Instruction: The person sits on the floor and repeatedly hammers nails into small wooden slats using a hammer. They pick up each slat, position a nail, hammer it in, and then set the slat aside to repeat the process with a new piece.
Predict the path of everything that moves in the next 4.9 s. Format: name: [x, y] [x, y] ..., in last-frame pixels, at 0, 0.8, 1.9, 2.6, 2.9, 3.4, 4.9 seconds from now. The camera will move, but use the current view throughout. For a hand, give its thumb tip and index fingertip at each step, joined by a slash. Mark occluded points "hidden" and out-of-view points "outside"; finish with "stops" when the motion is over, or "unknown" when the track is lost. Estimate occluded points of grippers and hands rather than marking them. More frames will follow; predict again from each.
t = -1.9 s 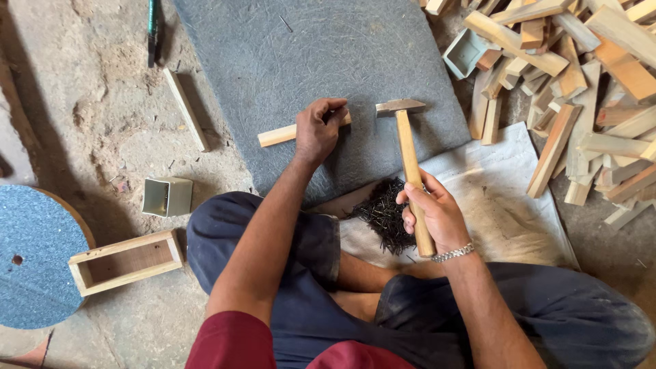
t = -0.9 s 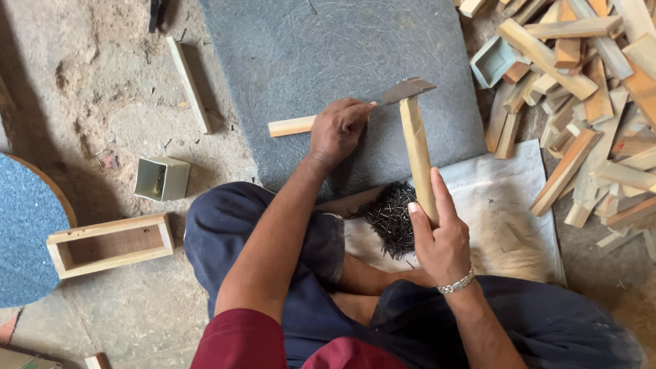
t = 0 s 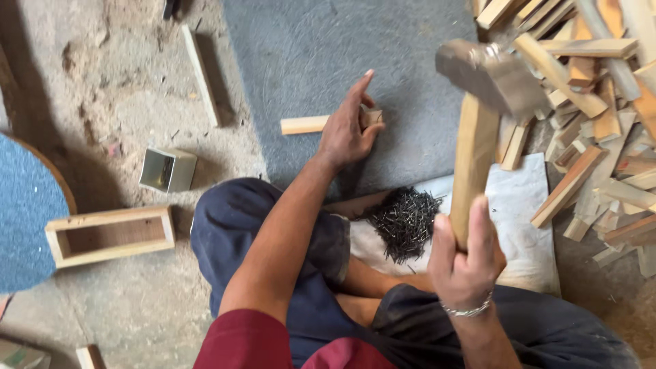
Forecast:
wooden-handled hammer: [475, 154] [456, 179] [435, 182] [448, 172] [446, 169] [448, 165] [429, 142]
pale wooden slat with orange edge: [331, 123] [385, 71] [334, 133] [334, 133] [334, 133] [329, 123] [323, 119]
left hand: [379, 128]/[366, 73] [355, 48]/[343, 43] [405, 232]/[400, 230] [374, 177]/[383, 163] [364, 106]/[365, 102] [369, 107]/[375, 103] [366, 116]/[356, 68]
right hand: [442, 220]/[481, 199] [440, 218]/[464, 190] [427, 216]/[446, 182] [436, 205]/[458, 173] [434, 202]/[458, 172] [434, 204]/[457, 173] [419, 205]/[442, 177]

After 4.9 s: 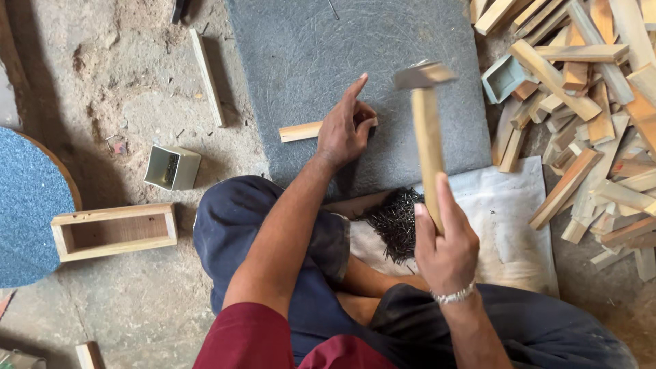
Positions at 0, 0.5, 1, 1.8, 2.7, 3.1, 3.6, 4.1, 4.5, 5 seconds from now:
wooden-handled hammer: [429, 149] [433, 188] [437, 205] [430, 213] [433, 180] [440, 198] [432, 196] [428, 189] [435, 189] [436, 186]
pale wooden slat with orange edge: [327, 128] [332, 132] [224, 56] [178, 73] stops
orange-brown wooden slat: hidden hidden hidden [632, 194] [350, 157] [350, 157] [350, 157] [350, 157] [350, 157] [343, 127]
left hand: [368, 126]/[359, 80] [362, 127]/[369, 95] [262, 89]/[235, 53] [533, 193]/[518, 197] [380, 224]/[384, 220] [401, 240]/[399, 235] [407, 242]/[406, 234] [361, 152]/[364, 144] [371, 114]/[371, 109] [367, 113]/[371, 107]
right hand: [420, 210]/[443, 182] [425, 228]/[446, 198] [428, 230]/[442, 204] [419, 232]/[426, 208] [418, 220]/[442, 187] [424, 232]/[449, 202] [420, 236]/[443, 205] [416, 222]/[439, 192] [422, 219]/[440, 189] [424, 217]/[440, 188]

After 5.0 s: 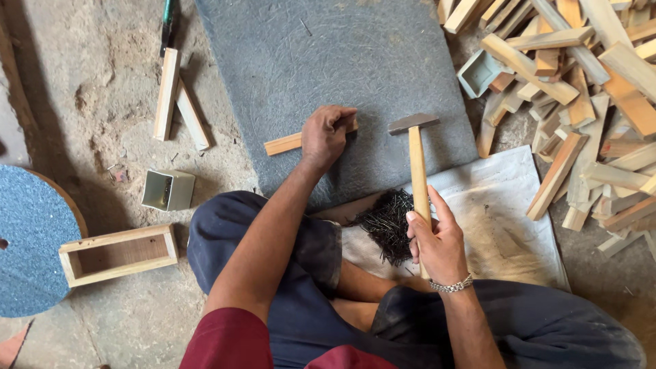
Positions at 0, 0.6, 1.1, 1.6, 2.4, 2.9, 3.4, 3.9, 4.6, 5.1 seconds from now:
wooden-handled hammer: [419, 184] [395, 162] [390, 164] [385, 169] [431, 184] [400, 178] [403, 185] [422, 185] [417, 180] [405, 176]
orange-brown wooden slat: [311, 136] [294, 138] [292, 140] [295, 139] [324, 128] [323, 148] stops
left hand: [348, 119]/[351, 112] [352, 126]/[350, 100] [351, 129]/[339, 87] [348, 135]/[336, 87] [293, 110]/[287, 119] [398, 246]/[396, 228] [396, 233]/[396, 229] [378, 222]/[384, 213] [364, 193]/[369, 181] [345, 122]/[347, 115]
right hand: [409, 216]/[425, 186] [390, 215]/[410, 180] [381, 210]/[398, 181] [381, 211]/[393, 180] [418, 219]/[442, 189] [401, 222]/[416, 186] [403, 228]/[417, 193] [417, 224]/[435, 191] [409, 221]/[426, 187] [400, 213]/[418, 180]

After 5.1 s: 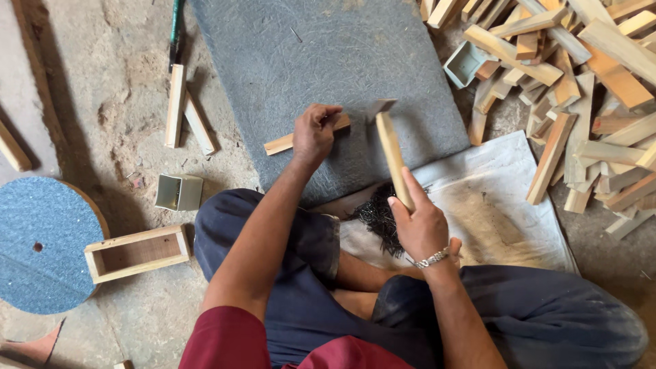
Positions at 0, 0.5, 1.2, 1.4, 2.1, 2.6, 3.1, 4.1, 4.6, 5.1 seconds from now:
wooden-handled hammer: [394, 162] [397, 155] [385, 136] [366, 149] [385, 144] [404, 171] [406, 198] [398, 222] [425, 199] [390, 172]
orange-brown wooden slat: [306, 134] [303, 128] [300, 128] [300, 131] [303, 130] [320, 130] [184, 108] stops
pale wooden slat: hidden hidden hidden hidden hidden hidden hidden [464, 150] [335, 134] [319, 132]
left hand: [337, 115]/[338, 109] [340, 114]/[344, 103] [344, 116]/[341, 93] [342, 117]/[328, 81] [337, 120]/[316, 79] [342, 134]/[338, 115] [273, 89]/[254, 61] [425, 155]/[450, 157] [307, 148]/[318, 132] [386, 233]/[386, 228]
right hand: [391, 199]/[407, 166] [391, 192]/[410, 163] [384, 190]/[400, 156] [369, 190]/[380, 156] [377, 194]/[393, 165] [397, 213]/[417, 181] [394, 220]/[410, 198] [392, 221]/[405, 200] [405, 220]/[430, 196] [383, 213]/[404, 178]

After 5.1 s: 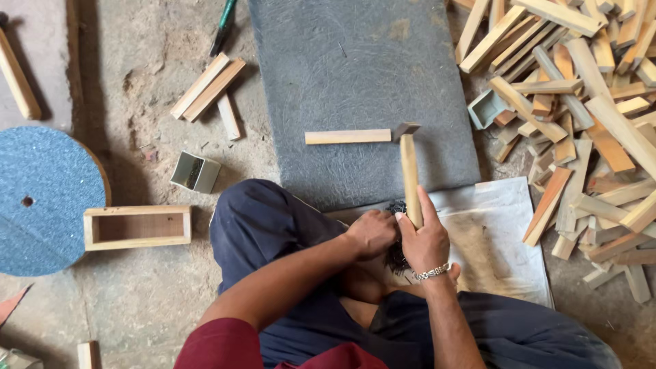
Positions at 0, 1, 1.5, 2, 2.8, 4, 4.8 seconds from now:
wooden-handled hammer: [411, 180] [433, 188] [432, 181] [427, 173] [413, 154] [426, 195] [408, 176]
pale wooden slat: [347, 136] [347, 136] [345, 131] [343, 129] [344, 129] [372, 97] [342, 134]
left hand: [389, 240]/[390, 236] [384, 126]/[378, 121] [385, 125]/[387, 120] [385, 127]/[390, 121] [384, 131]/[382, 95] [341, 67]/[333, 65] [392, 238]/[394, 228]
right hand: [400, 216]/[423, 188] [415, 209]/[440, 186] [412, 206]/[439, 184] [410, 202]/[437, 178] [400, 192]/[422, 164] [413, 220]/[436, 197] [401, 211]/[420, 181]

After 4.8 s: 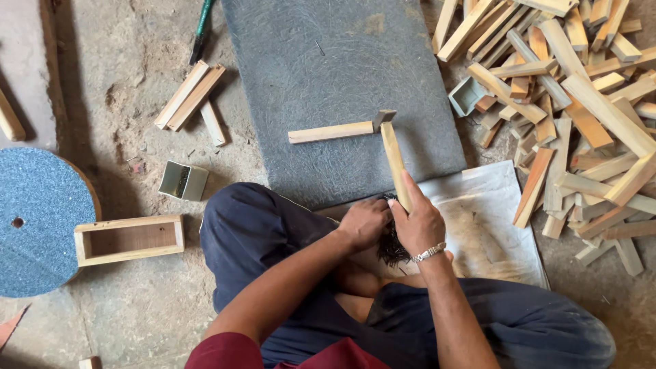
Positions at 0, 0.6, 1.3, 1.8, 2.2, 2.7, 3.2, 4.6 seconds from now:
wooden-handled hammer: [396, 166] [401, 166] [416, 173] [415, 168] [403, 144] [403, 174] [404, 193] [388, 165]
pale wooden slat: [330, 132] [330, 132] [330, 132] [325, 121] stops
left hand: [386, 230]/[388, 219] [382, 210]/[375, 209] [359, 117]/[364, 114] [359, 113]/[363, 108] [363, 119]/[364, 107] [359, 112]/[361, 105] [429, 118]/[433, 110] [374, 218]/[375, 214]
right hand: [392, 202]/[408, 170] [392, 201]/[410, 172] [413, 185]/[418, 167] [420, 182]/[415, 166] [398, 183]/[414, 154] [396, 199]/[410, 174] [398, 208]/[410, 188] [388, 202]/[400, 171]

